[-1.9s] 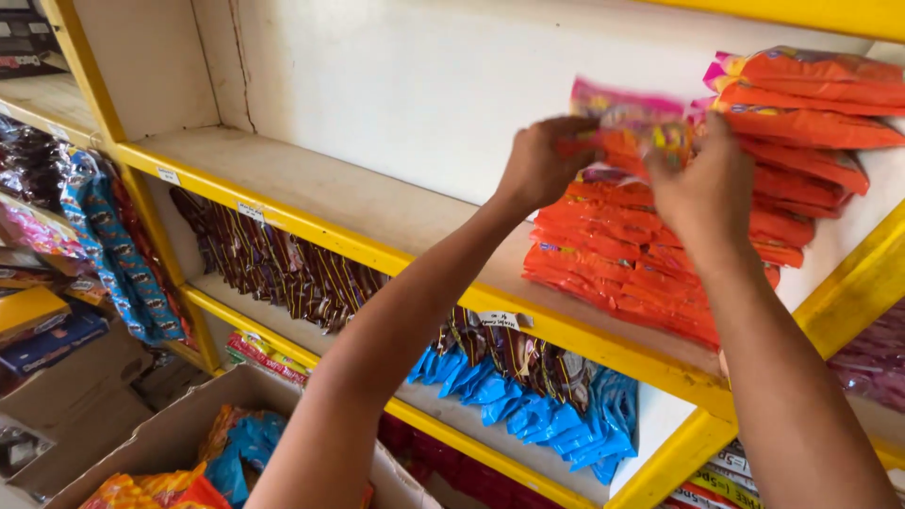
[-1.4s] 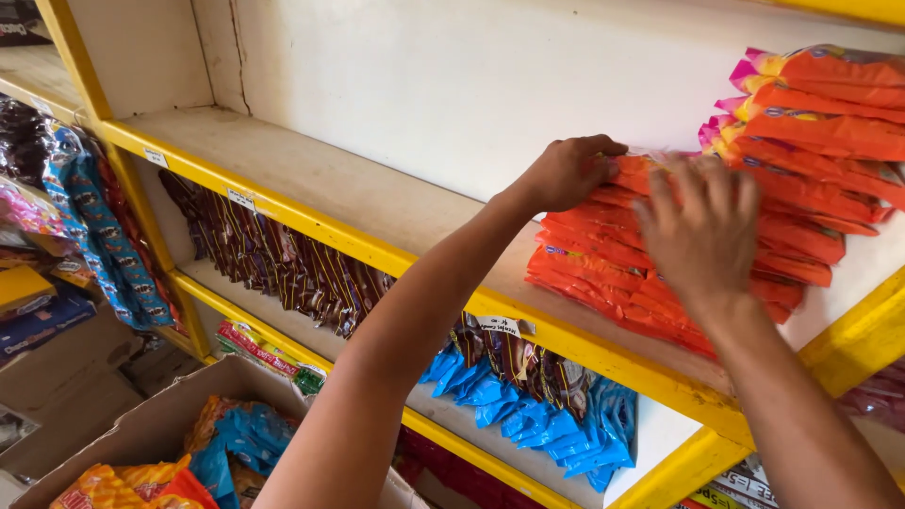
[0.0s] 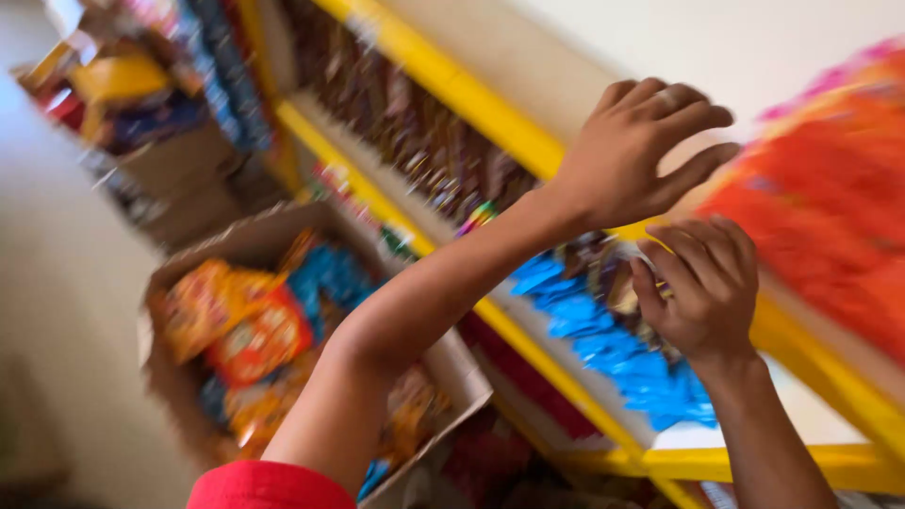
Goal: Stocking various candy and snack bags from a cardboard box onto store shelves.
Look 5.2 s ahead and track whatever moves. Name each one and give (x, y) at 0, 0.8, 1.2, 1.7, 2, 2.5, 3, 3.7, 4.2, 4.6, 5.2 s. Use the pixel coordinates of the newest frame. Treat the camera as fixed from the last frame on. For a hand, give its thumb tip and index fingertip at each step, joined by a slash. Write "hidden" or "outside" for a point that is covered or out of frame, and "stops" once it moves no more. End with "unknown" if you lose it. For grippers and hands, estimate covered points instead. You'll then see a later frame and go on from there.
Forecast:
pink and orange Mentos bag: hidden (392, 363) (403, 357) (404, 378) (371, 367) (267, 384) (300, 402) (308, 441) (317, 427) (329, 421) (339, 417)
left hand: (723, 159)/(726, 118) (378, 395)/(381, 393) (388, 388)/(391, 388) (383, 377)/(391, 383) (357, 381)/(362, 378) (256, 406)/(253, 414) (265, 436)/(252, 453) (284, 439)/(275, 416) (294, 412)/(300, 401) (297, 408)/(305, 386) (319, 401)/(325, 394)
right hand: (634, 254)/(643, 239) (393, 391)/(391, 389) (400, 333)/(413, 334) (411, 397)/(411, 392) (357, 403)/(358, 399) (295, 423)/(295, 416) (315, 394)/(310, 386) (330, 423)/(345, 425) (328, 416)/(327, 393) (349, 400)/(347, 385) (359, 393)/(357, 397)

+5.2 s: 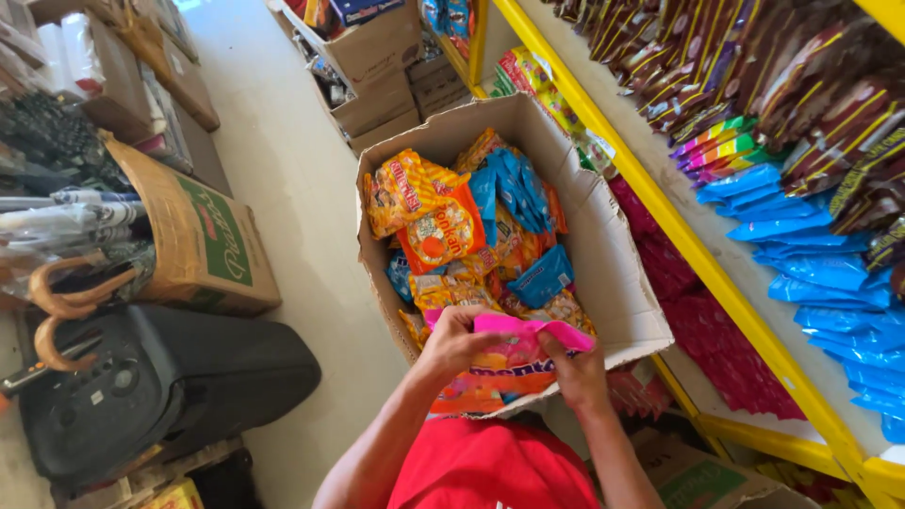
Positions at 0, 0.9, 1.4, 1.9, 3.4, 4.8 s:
pink and orange Mentos bag: (520, 353) (572, 346) (725, 348) outside outside outside
left hand: (510, 335)/(515, 329) (569, 274)/(564, 280) (658, 351)/(668, 328) (862, 278)/(864, 242) outside outside
right hand: (541, 337)/(535, 338) (588, 392)/(601, 358) (719, 421)/(758, 380) outside unknown

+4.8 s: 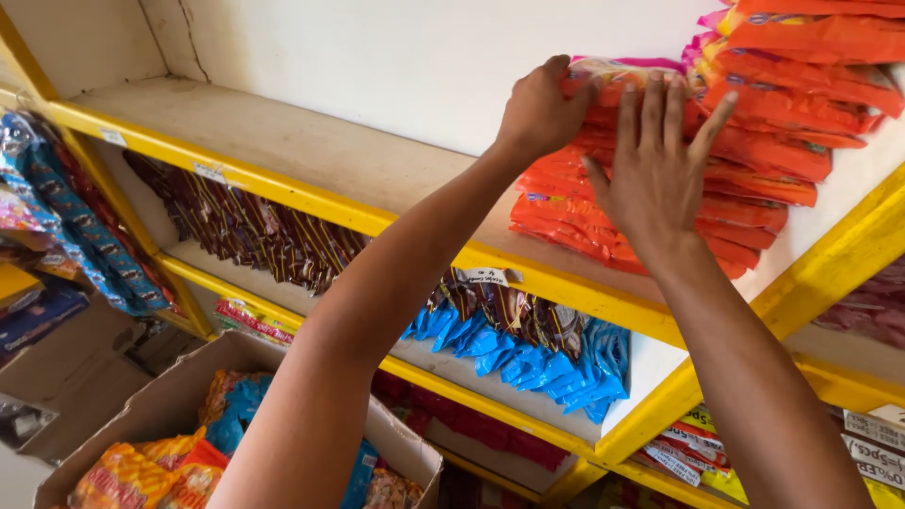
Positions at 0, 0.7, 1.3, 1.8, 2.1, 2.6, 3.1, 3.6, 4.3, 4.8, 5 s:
left hand: (592, 85)/(562, 59) (270, 447)/(265, 448) outside outside outside outside outside outside outside outside (371, 505)/(380, 482)
right hand: (587, 159)/(638, 97) (338, 497)/(346, 474) outside outside outside outside outside outside outside outside outside

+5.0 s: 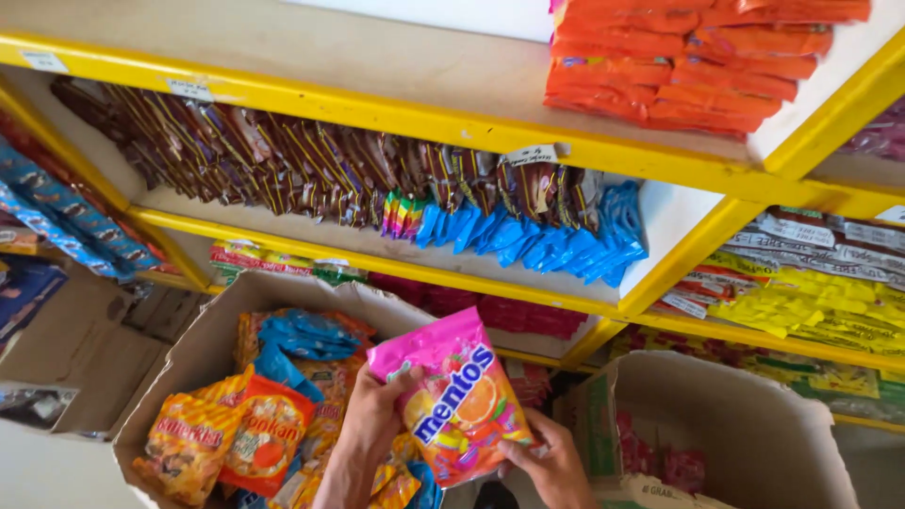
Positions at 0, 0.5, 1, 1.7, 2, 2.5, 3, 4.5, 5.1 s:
pink and orange Mentos bag: (452, 396) (573, 165) outside outside outside outside hidden hidden hidden
yellow striped Butterkist candy bag: (421, 381) (421, 381) (421, 381) (421, 381) (421, 381) (421, 381) (421, 381) (391, 383) (375, 394)
left hand: (420, 370)/(422, 352) (541, 291)/(537, 234) outside outside outside outside unknown
right hand: (499, 449)/(495, 422) (608, 250)/(607, 223) outside outside outside (606, 53)/outside (665, 122)/(665, 106) (382, 417)/(391, 408) (369, 407)/(384, 378)

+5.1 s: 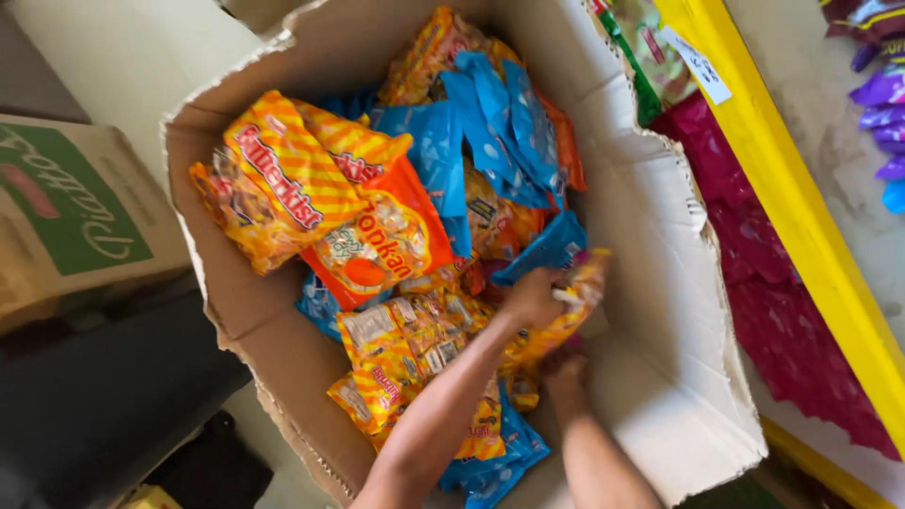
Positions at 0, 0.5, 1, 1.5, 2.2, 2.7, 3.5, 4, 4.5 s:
pink and orange Mentos bag: hidden hidden hidden hidden (522, 304) (323, 366) outside (504, 505) outside
pink and orange Mentos bag: hidden hidden hidden (544, 324) (547, 339) (411, 416) (400, 393) stops
pink and orange Mentos bag: hidden hidden hidden hidden (599, 287) (436, 341) stops
yellow striped Butterkist candy bag: (563, 308) (444, 133) (450, 169) stops
blue Mentos bag: (544, 250) (544, 250) (544, 250) (544, 250) (558, 233) (552, 292) stops
left hand: (565, 307)/(559, 290) (552, 278)/(542, 275) (556, 286)/(534, 258) (548, 276)/(512, 250) (531, 286)/(522, 275) (317, 389)/(316, 355) (461, 488)/(463, 441) (510, 455)/(506, 441) outside
right hand: (534, 295)/(571, 277) (523, 315)/(575, 290) (548, 284)/(550, 283) (549, 291)/(549, 277) (578, 309)/(586, 308) (463, 386)/(464, 367) (483, 491)/(474, 460) outside/(572, 466) outside/(702, 507)

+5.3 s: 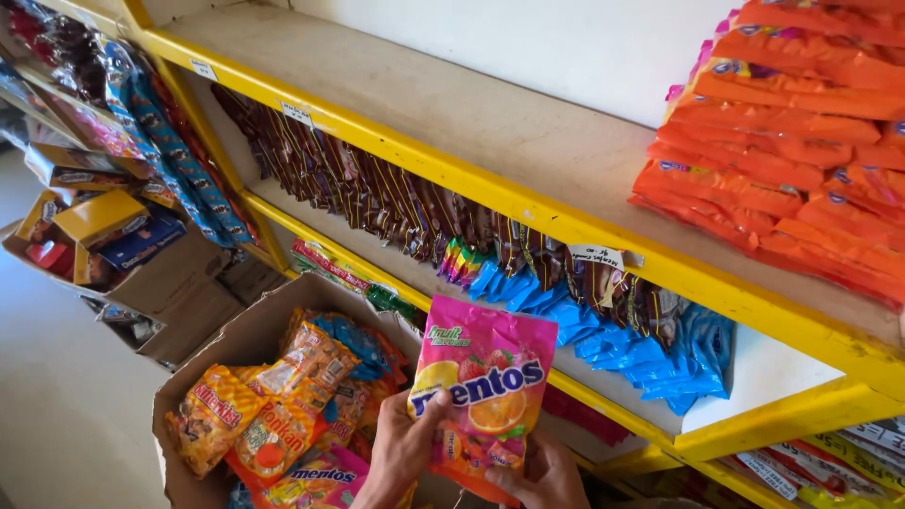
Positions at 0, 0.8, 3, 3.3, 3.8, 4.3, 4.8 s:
pink and orange Mentos bag: (481, 393) (573, 336) hidden hidden hidden hidden hidden
pink and orange Mentos bag: outside outside outside outside (371, 500) (376, 436) (410, 419)
left hand: (451, 397)/(455, 400) (506, 317)/(504, 288) (494, 222)/(486, 187) (318, 421)/(308, 408) outside/(339, 496) (345, 461)/(346, 448) (381, 441)/(383, 423)
right hand: (491, 469)/(493, 423) (582, 423)/(589, 377) unknown

